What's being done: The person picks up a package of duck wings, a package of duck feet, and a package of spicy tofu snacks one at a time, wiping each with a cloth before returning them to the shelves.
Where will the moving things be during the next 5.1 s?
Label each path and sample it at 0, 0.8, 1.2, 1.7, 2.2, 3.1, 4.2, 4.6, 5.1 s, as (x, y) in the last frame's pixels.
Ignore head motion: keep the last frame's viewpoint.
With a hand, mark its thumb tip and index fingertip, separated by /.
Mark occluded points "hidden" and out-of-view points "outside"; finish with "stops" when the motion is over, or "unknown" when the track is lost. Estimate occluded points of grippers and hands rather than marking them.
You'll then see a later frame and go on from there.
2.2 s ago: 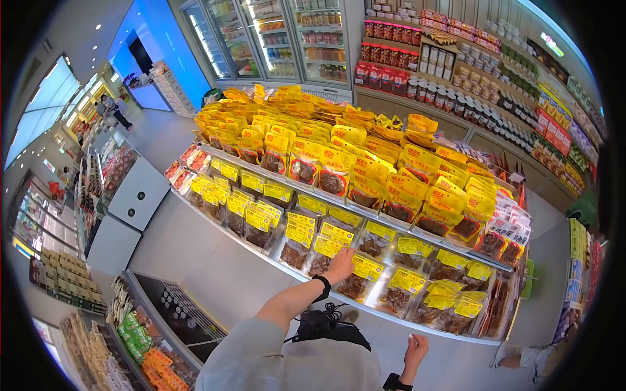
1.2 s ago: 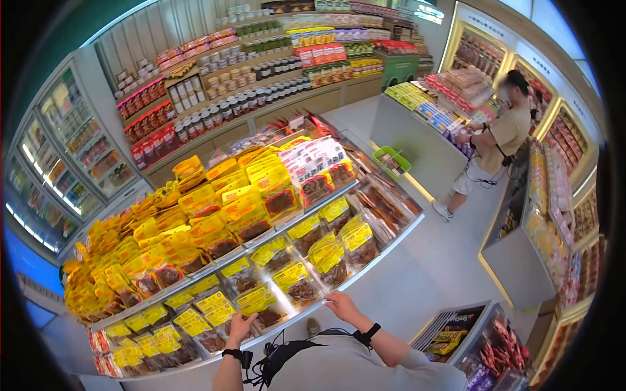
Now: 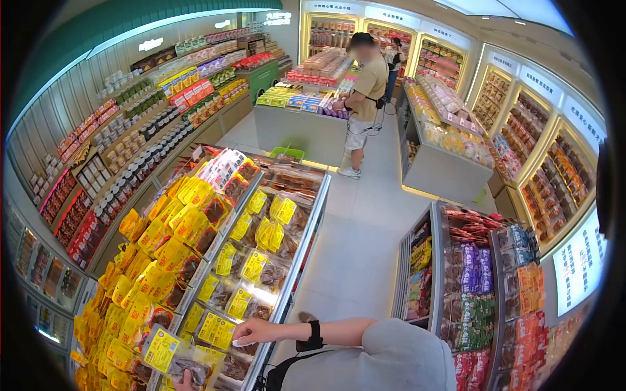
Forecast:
yellow-label duck feet package: (177, 359) outside outside outside outside outside outside (214, 381) (224, 335)
small white wiping cloth: (239, 342) (258, 349) outside outside outside outside hidden hidden hidden
left hand: (189, 369)/(189, 364) (158, 390)/(154, 383) outside outside outside outside outside outside (225, 389)/(213, 381)
right hand: (239, 342)/(238, 342) (259, 351)/(256, 347) outside outside outside outside (222, 377)/(221, 379) (223, 371)/(215, 366) (239, 322)/(238, 322)

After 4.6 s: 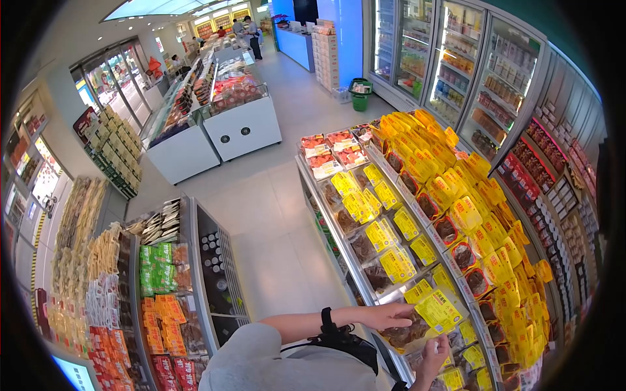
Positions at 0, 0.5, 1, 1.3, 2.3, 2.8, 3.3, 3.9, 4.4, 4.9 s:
yellow-label duck feet package: (425, 321) (449, 353) (467, 369) (447, 361) (431, 358) (431, 358) hidden hidden hidden hidden
small white wiping cloth: hidden hidden (460, 381) (442, 373) hidden hidden hidden hidden hidden (193, 187)
left hand: (411, 323)/(423, 310) (427, 342)/(436, 332) (312, 306)/(313, 301) (301, 361)/(302, 358) (307, 351)/(304, 351) (283, 343)/(284, 343) (241, 328)/(242, 328) (234, 328)/(233, 324) (222, 294)/(223, 295) (202, 281)/(201, 282)
right hand: (432, 340)/(438, 334) (450, 373)/(449, 370) (459, 384)/(459, 381) (444, 375)/(441, 373) (432, 377)/(430, 377) (432, 338)/(429, 336) (256, 243)/(269, 225) (251, 118)/(263, 126) (193, 93)/(201, 96) (188, 186)/(188, 189)

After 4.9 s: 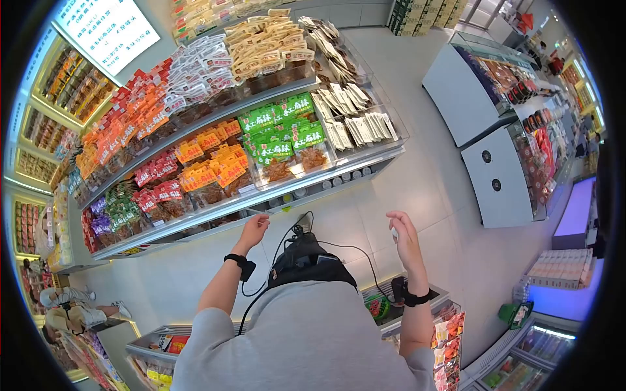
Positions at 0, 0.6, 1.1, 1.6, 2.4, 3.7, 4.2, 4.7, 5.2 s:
small white wiping cloth: (394, 233) (371, 214) (369, 186) (360, 192) (229, 139) (233, 151) (211, 133) (239, 170) (346, 176)
green spicy tofu snack package: (275, 160) (275, 160) (280, 161) (274, 155) (237, 126) (224, 128) (212, 142) (216, 130) (265, 150)
left hand: (268, 223)/(268, 218) (277, 169)/(265, 165) (279, 172)/(265, 166) (274, 165)/(268, 164) (231, 148)/(230, 137) (223, 148)/(221, 138) (216, 150)/(231, 148) (218, 144)/(219, 144) (261, 164)/(260, 161)
right hand: (396, 221)/(391, 218) (368, 211)/(366, 207) (367, 189)/(363, 183) (356, 192)/(355, 189) (238, 148)/(232, 137) (243, 157)/(234, 149) (220, 139)/(214, 132) (247, 169)/(241, 166) (350, 175)/(350, 171)

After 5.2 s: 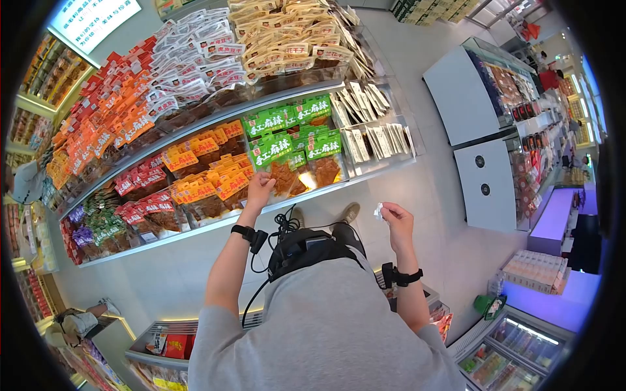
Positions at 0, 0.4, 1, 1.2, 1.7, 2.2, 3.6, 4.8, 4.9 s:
small white wiping cloth: (379, 210) (379, 220) (386, 233) (394, 238) (400, 221) (394, 193) (246, 192) (259, 231) (262, 215)
green spicy tofu snack package: (324, 157) (324, 157) (324, 157) (324, 157) (330, 166) (310, 156) (271, 200) (236, 196) (235, 195)
left hand: (274, 180)/(271, 176) (280, 181)/(270, 173) (313, 172)/(304, 162) (318, 167)/(307, 158) (323, 168)/(312, 164) (297, 156)/(296, 151) (250, 203)/(251, 187) (215, 207)/(211, 190) (215, 207)/(211, 189)
right hand: (383, 210)/(382, 204) (383, 219)/(383, 214) (388, 227)/(384, 223) (396, 231)/(391, 229) (401, 213)/(397, 211) (395, 185)/(386, 183) (265, 200)/(252, 189) (278, 240)/(265, 232) (279, 227)/(267, 219)

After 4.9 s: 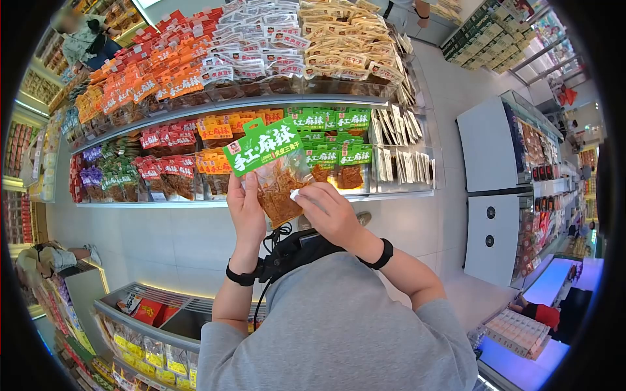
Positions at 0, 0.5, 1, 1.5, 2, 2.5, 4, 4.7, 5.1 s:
small white wiping cloth: (295, 195) (304, 201) (247, 232) (268, 208) (388, 197) (413, 221) (390, 218) (378, 195) (332, 187)
green spicy tofu snack package: (274, 170) (239, 184) (237, 197) (255, 194) (308, 154) (321, 164) (319, 167) (319, 167) hidden
green spicy tofu snack package: hidden hidden hidden hidden hidden hidden (304, 146) (297, 135) (325, 161)
left hand: (253, 174)/(252, 158) (232, 178)/(246, 184) (247, 191)/(259, 194) (253, 200)/(267, 191) (288, 155)/(288, 158) (342, 169)/(339, 165) (294, 156)/(296, 153) (279, 134)/(277, 136) (302, 144)/(300, 147)
right hand: (307, 211)/(300, 198) (304, 220)/(301, 209) (265, 241)/(254, 229) (281, 218)/(276, 209) (390, 203)/(391, 196) (415, 225)/(416, 220) (392, 223)/(392, 217) (382, 200)/(382, 192) (339, 188)/(338, 170)

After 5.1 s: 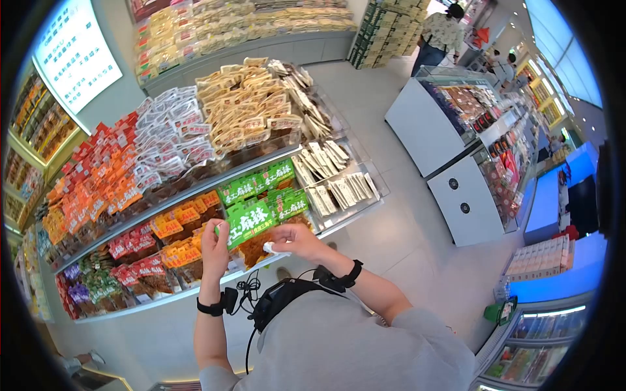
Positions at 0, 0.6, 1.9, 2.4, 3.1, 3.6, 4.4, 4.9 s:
small white wiping cloth: (269, 247) (276, 226) (251, 233) (254, 236) (279, 241) (273, 252) (265, 266) (346, 229)
green spicy tofu snack package: (251, 230) (260, 217) (268, 227) (260, 227) (224, 233) (231, 243) (233, 238) (217, 229)
left hand: (226, 224)/(228, 227) (260, 236)/(253, 220) (262, 247)/(243, 222) (254, 248)/(238, 226) (213, 245)/(196, 231) (224, 246)/(215, 227) (221, 240)/(208, 226) (211, 233)/(199, 221)
right hand: (274, 247)/(269, 231) (282, 234)/(284, 220) (267, 246)/(260, 234) (264, 250)/(259, 237) (283, 255)/(280, 245) (260, 265)/(248, 253) (276, 270)/(264, 263) (347, 227)/(345, 220)

